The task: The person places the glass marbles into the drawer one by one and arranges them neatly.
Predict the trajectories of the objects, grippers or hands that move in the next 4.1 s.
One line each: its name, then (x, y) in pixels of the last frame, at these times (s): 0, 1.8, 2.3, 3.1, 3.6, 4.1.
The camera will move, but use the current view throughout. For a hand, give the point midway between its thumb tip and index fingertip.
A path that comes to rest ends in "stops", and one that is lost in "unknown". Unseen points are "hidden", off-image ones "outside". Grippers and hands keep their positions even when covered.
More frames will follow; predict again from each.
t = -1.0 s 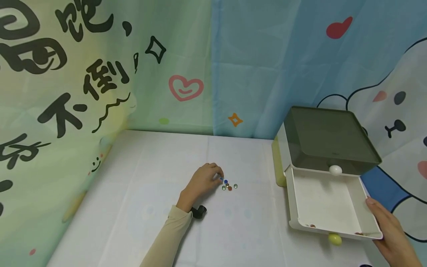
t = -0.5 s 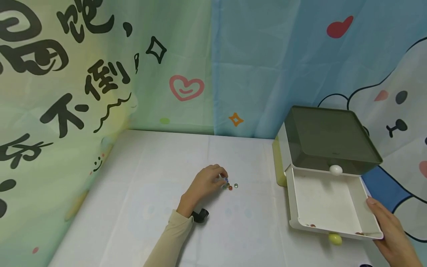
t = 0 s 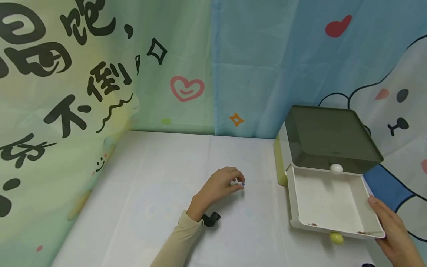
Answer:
clear marble with blue swirl: (243, 183) (309, 190) (319, 195) (311, 193) (310, 196) (309, 199)
left hand: (248, 184) (311, 191) (320, 197) (314, 196) stops

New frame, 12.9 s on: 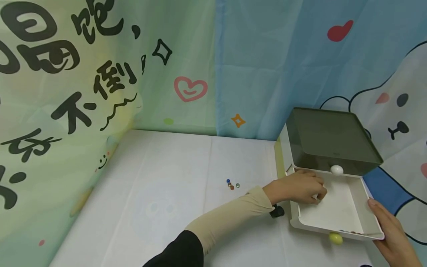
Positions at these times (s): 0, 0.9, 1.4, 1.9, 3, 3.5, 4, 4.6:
clear green glass marble: (316, 197) (323, 218) (323, 218) (323, 218) hidden hidden hidden hidden
left hand: (319, 201) (316, 199) (315, 196) (308, 195) (281, 192) (263, 185) (249, 182) (238, 181)

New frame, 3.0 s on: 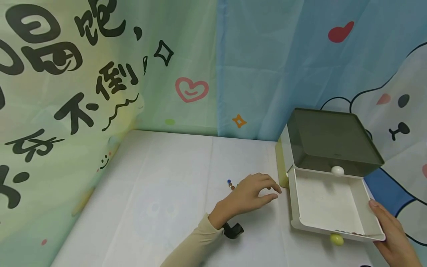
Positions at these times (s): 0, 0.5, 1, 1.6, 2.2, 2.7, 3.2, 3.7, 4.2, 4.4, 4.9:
dark blue glass marble: (229, 181) (229, 181) (229, 181) (229, 181) (229, 181) (229, 181) (229, 181) (228, 181) (228, 179) (230, 178) (243, 178)
left hand: (281, 193) (264, 185) (250, 182) (239, 181) (233, 179) (234, 179) (234, 180) (234, 179) (233, 178) (236, 178) (248, 178)

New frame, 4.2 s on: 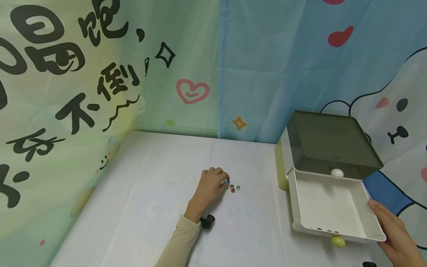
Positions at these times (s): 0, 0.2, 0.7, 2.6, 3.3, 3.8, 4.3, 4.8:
dark blue glass marble: (228, 180) (230, 179) (243, 180) (319, 204) hidden hidden (316, 201) (317, 210)
left hand: (233, 180) (236, 179) (248, 180) (320, 205) (310, 203) (313, 198) (316, 200) (318, 197)

